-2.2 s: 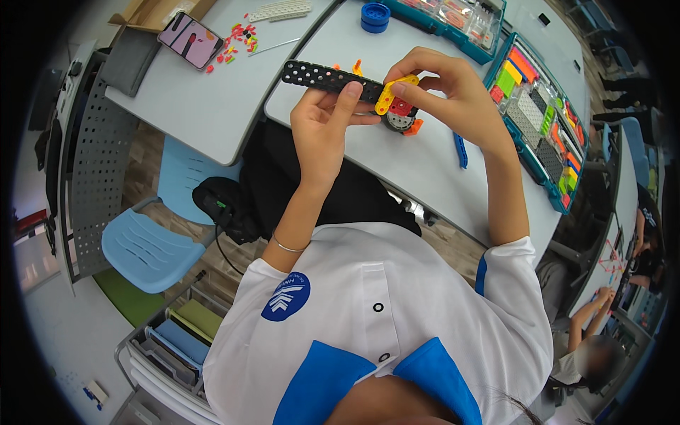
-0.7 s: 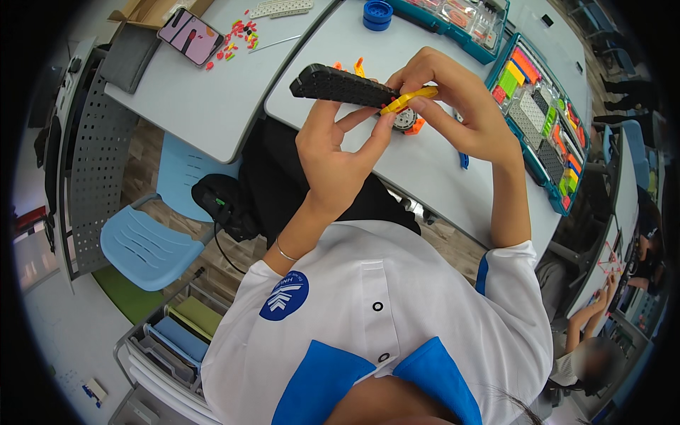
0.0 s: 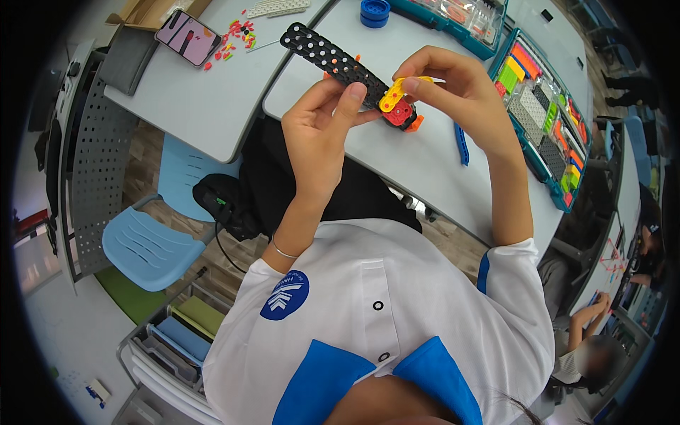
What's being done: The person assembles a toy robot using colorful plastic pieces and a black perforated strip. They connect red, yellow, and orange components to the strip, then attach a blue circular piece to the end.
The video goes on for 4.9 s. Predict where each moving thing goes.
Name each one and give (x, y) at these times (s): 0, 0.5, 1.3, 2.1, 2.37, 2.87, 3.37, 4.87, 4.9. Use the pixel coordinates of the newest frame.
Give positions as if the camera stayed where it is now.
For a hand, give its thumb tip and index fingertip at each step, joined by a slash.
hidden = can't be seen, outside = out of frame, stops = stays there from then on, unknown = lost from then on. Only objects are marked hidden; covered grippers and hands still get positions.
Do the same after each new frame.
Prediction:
black perforated strip with red plate and yellow angled beam: (351, 72) (342, 74) (344, 106) (328, 86) (363, 56) (385, 63) (385, 61) (374, 80) (374, 81)
left hand: (358, 86)/(364, 79) (354, 92)/(355, 79) (364, 129)/(354, 101) (371, 122)/(346, 82) (347, 90)/(318, 46) (185, 54)/(186, 41) (189, 54)/(186, 39) (201, 63)/(196, 46) (215, 65)/(208, 47)
right hand: (408, 85)/(402, 83) (404, 94)/(396, 82) (414, 109)/(407, 96) (397, 111)/(390, 88) (412, 86)/(404, 69) (436, 86)/(427, 68) (432, 83)/(427, 67) (425, 98)/(418, 84) (425, 97)/(418, 81)

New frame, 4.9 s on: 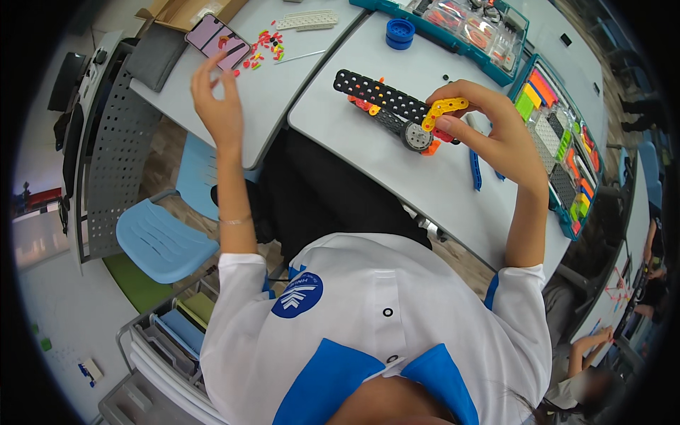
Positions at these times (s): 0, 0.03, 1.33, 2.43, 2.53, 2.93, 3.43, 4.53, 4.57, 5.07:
black perforated strip with red plate and yellow angled beam: (394, 100) (394, 101) (376, 124) (379, 97) (383, 101) (345, 80) (376, 102) (385, 135) (391, 138) (410, 164)
left hand: (228, 69)/(223, 51) (241, 72)/(236, 54) (388, 122)/(387, 101) (345, 96)/(350, 77) (369, 98)/(368, 76) (348, 72)/(354, 68) (382, 101)/(390, 98) (387, 120)/(400, 114) (385, 120)/(399, 113) (397, 132)/(403, 88)
right hand: (441, 121)/(435, 105) (441, 119)/(436, 103) (439, 121)/(429, 93) (418, 137)/(411, 140) (402, 150)/(398, 151) (419, 137)/(411, 128) (433, 111)/(427, 100) (434, 105)/(419, 84) (435, 104)/(419, 83) (424, 115)/(394, 93)

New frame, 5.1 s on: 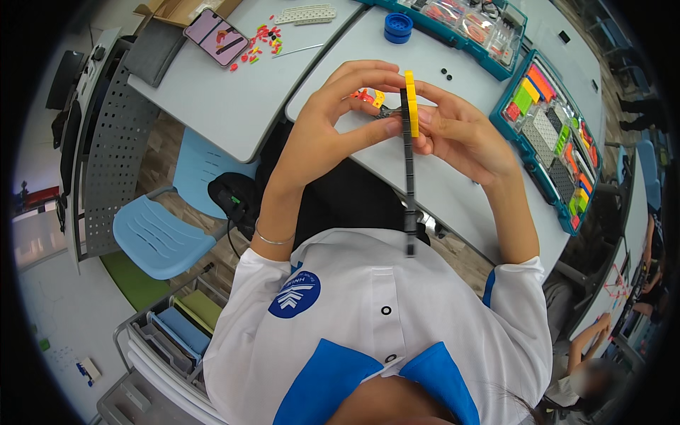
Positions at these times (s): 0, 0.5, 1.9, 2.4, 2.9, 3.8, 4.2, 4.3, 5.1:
black perforated strip with red plate and yellow angled beam: (409, 159) (419, 135) (409, 104) (407, 108) (418, 91) (425, 83) (406, 104) (401, 108) (392, 115)
black strip assembly with gray wheel and orange connectors: (391, 112) (391, 112) (391, 112) (391, 112) (391, 112) (399, 114) (401, 120) (400, 122) (395, 125)
left hand: (397, 127)/(403, 83) (371, 112)/(373, 88) unknown
right hand: (423, 110)/(393, 89) (417, 106)/(389, 112) (429, 111)/(425, 104) (425, 115)/(422, 107) (441, 101)/(437, 91) (445, 93)/(440, 84) (428, 109)/(422, 101) (423, 114)/(418, 106) (416, 111)/(411, 110)

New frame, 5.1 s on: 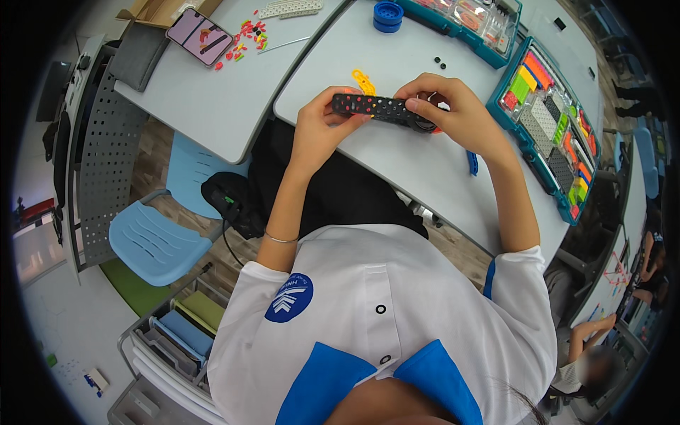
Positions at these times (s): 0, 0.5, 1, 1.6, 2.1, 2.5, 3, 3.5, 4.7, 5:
black perforated strip with red plate and yellow angled beam: (385, 107) (401, 85) (395, 90) (417, 52) (387, 85) (388, 94) (395, 83) (393, 84) (390, 94) (389, 98)
black strip assembly with gray wheel and orange connectors: (388, 119) (392, 112) (402, 109) (393, 104) (382, 103) (380, 105) (388, 102) (388, 103) (383, 106) (381, 108)
left hand: (366, 117)/(358, 94) (363, 117)/(353, 88) (345, 75)/(345, 64) (355, 101)/(351, 80) (359, 105)/(357, 87) (359, 108)/(355, 86) (356, 107)/(353, 85) (356, 105)/(354, 84) (353, 106)/(355, 85) (344, 89)/(357, 89)
right hand: (410, 102)/(404, 102) (419, 85)/(410, 86) (412, 86)/(406, 86) (421, 68)/(416, 62) (397, 101)/(394, 79) (399, 108)/(393, 86) (403, 100)/(402, 80) (402, 99)/(401, 80) (405, 108)/(398, 86) (404, 113)/(397, 91)

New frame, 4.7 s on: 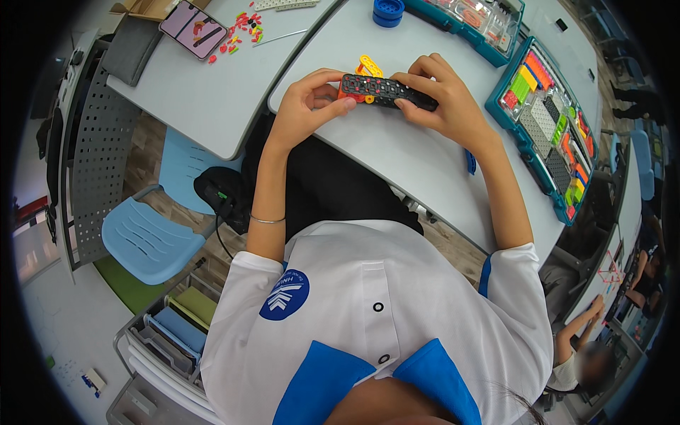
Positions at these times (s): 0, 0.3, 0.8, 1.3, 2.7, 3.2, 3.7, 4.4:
black perforated strip with red plate and yellow angled beam: (389, 90) (388, 94) (386, 102) (383, 102) (411, 92) (409, 111) (400, 137) (400, 164)
black strip assembly with gray wheel and orange connectors: (382, 103) (381, 105) (381, 96) (382, 88) (410, 138) (414, 163) (411, 186) (407, 208)
left hand: (350, 101)/(353, 80) (342, 83)/(355, 84) (344, 93)/(352, 80) (344, 97)/(348, 78) (370, 150)/(371, 114) (376, 179)/(356, 141) (372, 182)/(347, 148) (369, 206)/(348, 158)
right hand: (404, 105)/(397, 82) (403, 109)/(396, 87) (405, 114)/(395, 92) (403, 114)/(394, 92) (413, 144)/(432, 129) (413, 175)/(444, 151) (409, 198)/(440, 166) (409, 211)/(432, 190)

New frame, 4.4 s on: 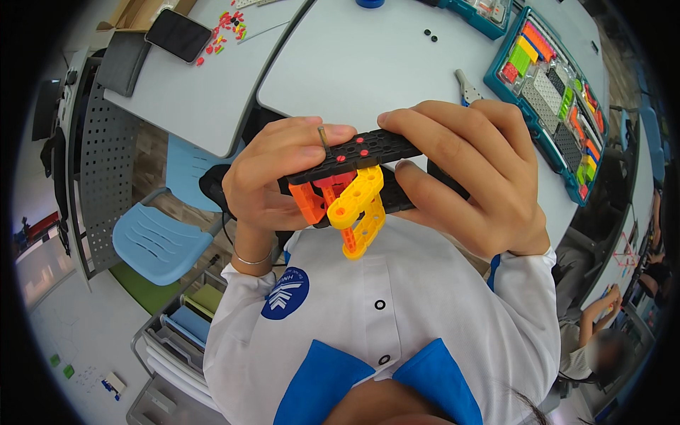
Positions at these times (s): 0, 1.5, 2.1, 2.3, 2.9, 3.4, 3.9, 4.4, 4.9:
black perforated strip with red plate and yellow angled beam: (382, 147) (402, 105) (381, 79) (379, 76) (391, 111) (401, 139) (385, 140) (379, 157) (359, 181)
black strip assembly with gray wheel and orange connectors: (394, 194) (415, 167) (391, 140) (388, 136) (394, 176) (421, 120) (410, 118) (410, 140) (395, 173)
left hand: (356, 194)/(320, 145) (370, 171)/(343, 101) (299, 146)/(273, 79) (304, 173)/(264, 79) (408, 211)/(402, 100) (387, 104)/(392, 78) (370, 92)/(393, 75) (367, 121)/(398, 83) (330, 154)/(396, 88)
right hand: (400, 197)/(419, 172) (406, 199)/(398, 93) (437, 156)/(435, 74) (435, 154)/(436, 73) (417, 214)/(426, 83) (428, 99)/(404, 55) (412, 96)/(397, 55) (426, 105)/(407, 82) (411, 170)/(390, 136)

